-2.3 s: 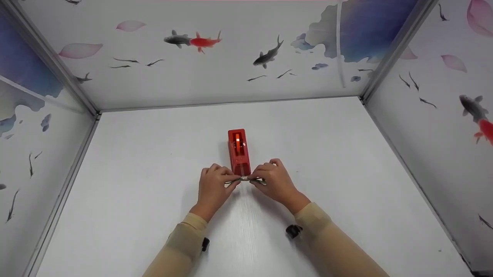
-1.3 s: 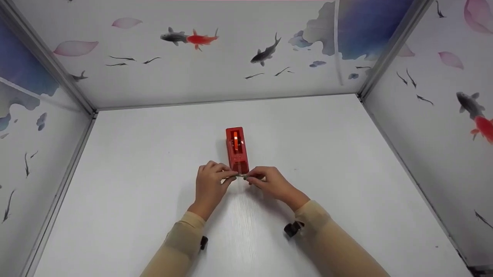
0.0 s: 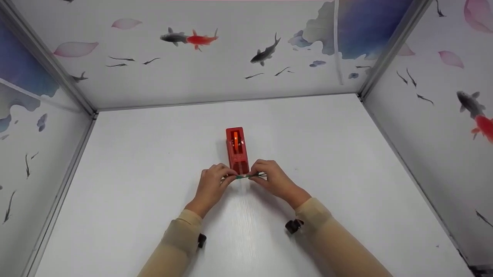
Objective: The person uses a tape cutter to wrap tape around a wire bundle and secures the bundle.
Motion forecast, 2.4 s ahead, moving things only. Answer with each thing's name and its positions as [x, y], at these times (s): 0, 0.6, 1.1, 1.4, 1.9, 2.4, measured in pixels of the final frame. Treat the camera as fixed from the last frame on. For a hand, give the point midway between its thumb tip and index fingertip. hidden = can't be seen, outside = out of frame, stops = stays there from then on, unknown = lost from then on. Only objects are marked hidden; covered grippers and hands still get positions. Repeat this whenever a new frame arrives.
left hand: [241, 177] [241, 177] [240, 177] [241, 177] [239, 169] [245, 159]

